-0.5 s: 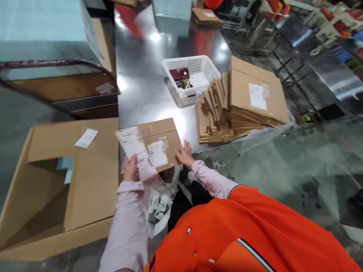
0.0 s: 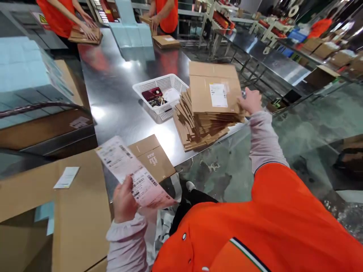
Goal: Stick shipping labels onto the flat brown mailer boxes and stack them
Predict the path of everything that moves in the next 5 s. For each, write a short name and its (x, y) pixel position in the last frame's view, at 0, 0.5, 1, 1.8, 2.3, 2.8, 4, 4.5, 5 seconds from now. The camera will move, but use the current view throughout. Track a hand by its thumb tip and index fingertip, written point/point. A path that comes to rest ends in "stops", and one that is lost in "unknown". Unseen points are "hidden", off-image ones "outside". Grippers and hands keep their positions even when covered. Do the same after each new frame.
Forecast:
strip of shipping labels: (138, 185) (154, 189) (158, 194) (135, 195) (137, 183) (139, 167) hidden (137, 178) (123, 175)
flat brown mailer box: (151, 160) (151, 160) (151, 160) (151, 160) (134, 151) (218, 95) (217, 94) (217, 94) hidden
right hand: (233, 96)/(233, 90) (148, 188)/(147, 179) (144, 178)/(146, 177) (153, 190)/(146, 186) (172, 152)/(171, 142) (221, 104)/(225, 99) (141, 169)/(139, 157) (163, 166)/(165, 161) unknown

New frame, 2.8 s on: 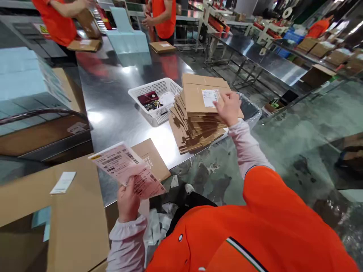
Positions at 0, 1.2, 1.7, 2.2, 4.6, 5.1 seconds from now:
strip of shipping labels: (129, 170) hidden (131, 181) (113, 178) hidden (149, 188)
flat brown mailer box: (149, 161) (149, 161) (145, 168) hidden hidden hidden
flat brown mailer box: hidden hidden hidden (137, 167) (197, 72) (205, 98)
right hand: (211, 105)/(216, 100) (136, 171)/(133, 159) (157, 168)/(160, 163) unknown

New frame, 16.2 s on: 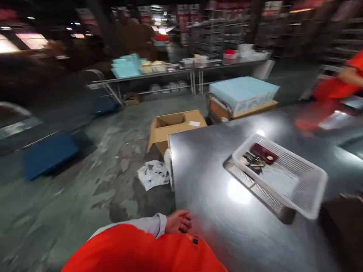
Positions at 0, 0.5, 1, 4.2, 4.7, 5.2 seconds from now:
left hand: (190, 211)/(191, 220) outside outside unknown

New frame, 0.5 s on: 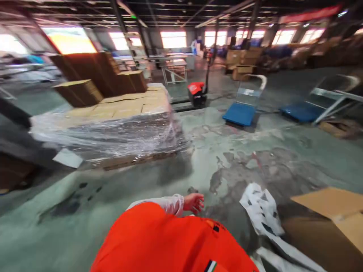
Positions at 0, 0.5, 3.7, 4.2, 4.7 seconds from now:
left hand: (205, 196)/(202, 201) (199, 136)/(200, 139) unknown

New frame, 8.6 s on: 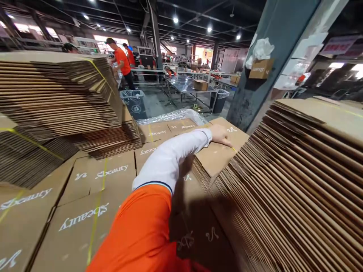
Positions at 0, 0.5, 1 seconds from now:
strapped bundle of flat boxes: hidden (162, 112) (229, 147)

